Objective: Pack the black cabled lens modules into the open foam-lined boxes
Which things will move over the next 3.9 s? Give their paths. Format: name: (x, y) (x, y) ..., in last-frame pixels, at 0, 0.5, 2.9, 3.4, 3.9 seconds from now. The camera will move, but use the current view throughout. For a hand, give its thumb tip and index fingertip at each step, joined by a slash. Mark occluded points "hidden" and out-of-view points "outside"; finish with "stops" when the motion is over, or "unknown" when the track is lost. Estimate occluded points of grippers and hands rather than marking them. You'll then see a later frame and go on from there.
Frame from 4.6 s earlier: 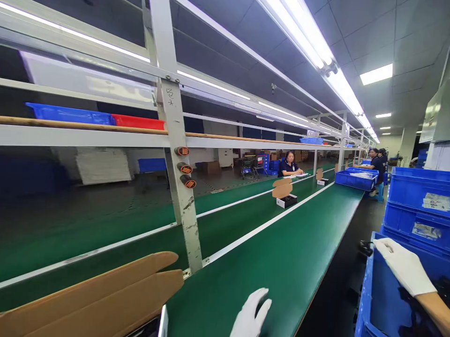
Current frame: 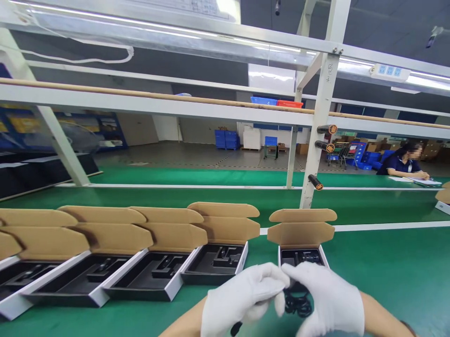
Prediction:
open foam-lined box: (302, 253) (303, 262) (410, 204) stops
left hand: (286, 283)/(288, 289) (314, 251)/(312, 268) unknown
right hand: (297, 328)/(285, 280) (315, 257)/(309, 253) unknown

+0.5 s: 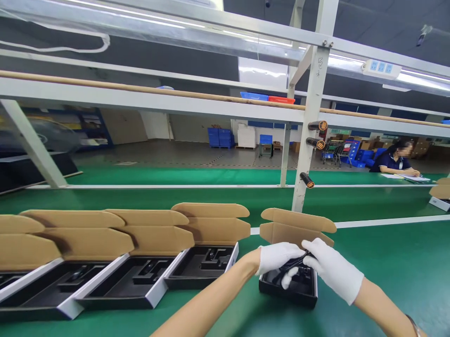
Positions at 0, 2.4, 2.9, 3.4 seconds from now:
open foam-lined box: (292, 264) (400, 201) stops

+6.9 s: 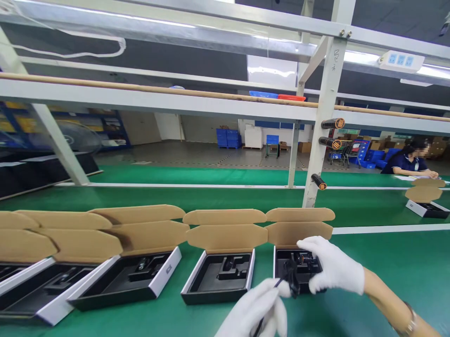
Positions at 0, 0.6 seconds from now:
right hand: (304, 295)/(294, 249) (317, 251)/(310, 249)

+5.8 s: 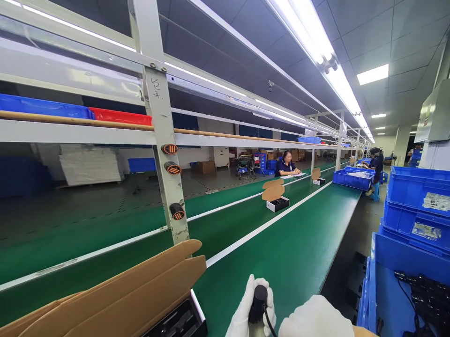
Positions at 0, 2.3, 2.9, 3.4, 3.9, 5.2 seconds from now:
black cabled lens module: (259, 302) (191, 324) (180, 313) outside outside hidden

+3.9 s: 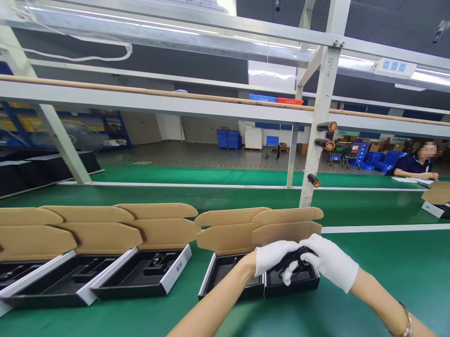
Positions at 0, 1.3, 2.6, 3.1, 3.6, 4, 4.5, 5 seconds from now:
black cabled lens module: hidden hidden hidden hidden hidden (341, 306) (293, 274) (325, 321)
open foam-lined box: (288, 256) hidden (403, 205) stops
round black and orange cap: hidden hidden hidden hidden hidden (321, 182) (316, 182) (332, 328)

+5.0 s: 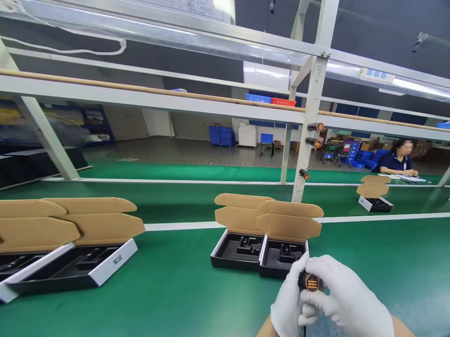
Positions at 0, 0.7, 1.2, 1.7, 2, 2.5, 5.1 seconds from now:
black cabled lens module: (308, 282) (326, 290) (303, 240) (296, 244) (302, 236) (301, 254) hidden
open foam-lined box: (286, 242) (286, 242) (286, 242) (286, 242) (286, 242) (298, 241) (353, 193)
left hand: (306, 251)/(316, 284) (309, 267)/(317, 272) unknown
right hand: (313, 290)/(305, 287) (334, 299)/(325, 275) (307, 247)/(305, 236) (298, 253)/(292, 234) (300, 234)/(300, 230) (304, 262)/(308, 261) outside

